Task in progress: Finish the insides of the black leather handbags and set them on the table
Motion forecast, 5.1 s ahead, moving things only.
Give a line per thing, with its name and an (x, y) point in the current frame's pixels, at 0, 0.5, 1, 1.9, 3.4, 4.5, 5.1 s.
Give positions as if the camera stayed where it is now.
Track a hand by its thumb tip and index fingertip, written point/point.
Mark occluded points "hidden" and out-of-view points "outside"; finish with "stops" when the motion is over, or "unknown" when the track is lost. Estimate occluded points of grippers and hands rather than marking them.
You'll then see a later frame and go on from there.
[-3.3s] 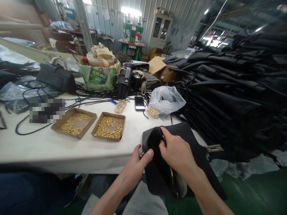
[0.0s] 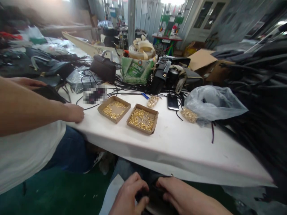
black leather handbag: (155, 200) (156, 188) (174, 201) (187, 212) outside (185, 209) (180, 202)
small gold rivet: hidden hidden (145, 122) (158, 159) hidden hidden hidden
left hand: (142, 201)/(147, 193) (143, 188)/(151, 184) (147, 184)/(150, 188) (154, 176)/(156, 183) (164, 183)/(166, 188) (167, 181)/(168, 187) (167, 179)/(166, 187)
right hand: (168, 199)/(161, 197) (170, 182)/(164, 186) (146, 124)/(145, 121) (159, 158)/(158, 162) (175, 183)/(172, 188) (173, 182)/(170, 184) (173, 182)/(170, 184)

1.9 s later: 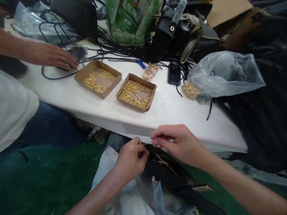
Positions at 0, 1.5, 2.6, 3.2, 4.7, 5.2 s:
black leather handbag: (175, 181) (176, 188) (174, 180) (169, 175) (176, 190) (175, 196)
left hand: (146, 152)/(147, 158) (156, 157)/(157, 162) (159, 156)/(159, 162) (159, 155)/(157, 162) (155, 165)/(156, 174) (152, 170)/(158, 180)
right hand: (154, 138)/(152, 142) (166, 158)/(163, 162) (164, 157)/(162, 160) (165, 157)/(161, 159) (163, 167)/(162, 170) (165, 176)/(172, 186)

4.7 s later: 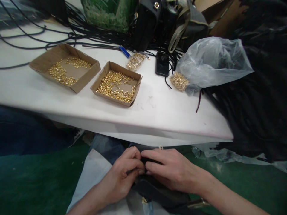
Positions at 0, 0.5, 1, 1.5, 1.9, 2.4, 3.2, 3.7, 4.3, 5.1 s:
black leather handbag: (164, 194) (163, 202) (164, 205) (161, 202) (158, 202) (158, 205) (154, 200) (152, 199) stops
left hand: (141, 166)/(141, 177) (138, 174)/(144, 184) (139, 171)/(144, 180) (137, 172)/(141, 180) (135, 169)/(139, 176) (135, 173)/(139, 179) (134, 168)/(143, 171) (137, 173)/(135, 180) (136, 173)/(133, 180) (138, 168)/(132, 178)
right hand: (150, 169)/(149, 172) (152, 179)/(159, 190) (150, 175)/(151, 179) (146, 179)/(147, 179) (144, 175)/(145, 176) (145, 179)/(145, 181) (147, 176)/(144, 179) (144, 177)/(143, 180) (141, 177)/(141, 178) (141, 176)/(141, 177)

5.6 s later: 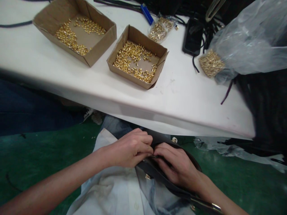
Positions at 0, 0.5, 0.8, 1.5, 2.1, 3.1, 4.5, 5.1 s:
black leather handbag: (165, 178) (165, 179) (164, 181) (168, 181) (169, 177) (174, 174) (170, 170) (170, 170)
left hand: (150, 151)/(148, 159) (144, 148)/(147, 133) (144, 158)/(146, 147) (151, 152)/(156, 153) (149, 143)/(152, 148) (153, 142)/(159, 146) (154, 147)/(157, 144) (155, 150)/(157, 145)
right hand: (158, 159)/(154, 160) (157, 158)/(150, 159) (156, 159)/(150, 160) (160, 160)/(154, 155) (160, 153)/(153, 149) (167, 148)/(160, 146) (168, 149)/(157, 146) (169, 148)/(161, 148)

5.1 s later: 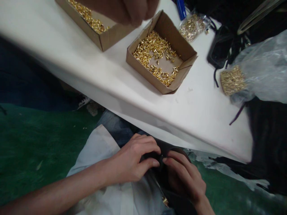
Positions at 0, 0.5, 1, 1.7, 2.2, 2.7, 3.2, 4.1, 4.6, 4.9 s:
black leather handbag: (173, 191) (172, 199) (180, 195) (180, 186) (180, 181) (183, 184) (179, 194) (172, 189) (175, 188) (176, 188)
left hand: (158, 163)/(161, 159) (153, 160)/(157, 163) (155, 153)/(156, 162) (160, 154)/(160, 161) (162, 150)/(162, 157) (167, 152)/(170, 161) (165, 161)/(164, 169) (158, 164)/(166, 162) (163, 168)/(167, 159) (163, 168)/(169, 160)
right hand: (172, 163)/(163, 162) (163, 161)/(158, 159) (168, 165)/(160, 161) (174, 167)/(164, 160) (174, 164)/(166, 159) unknown

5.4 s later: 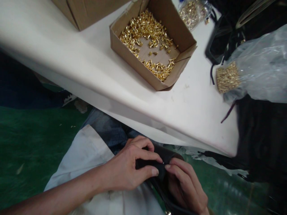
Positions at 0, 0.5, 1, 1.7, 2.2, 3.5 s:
black leather handbag: (168, 194) (178, 200) (182, 207) (181, 197) (179, 194) (179, 184)
left hand: (157, 172)/(166, 164) (165, 170)/(161, 168) (156, 157)/(159, 165) (157, 159)/(161, 166) (155, 157)/(156, 166) (155, 154)/(158, 159)
right hand: (172, 171)/(165, 167) (166, 166)/(160, 162) (162, 167)/(158, 161) (167, 168)/(162, 163) (165, 163)/(163, 158) unknown

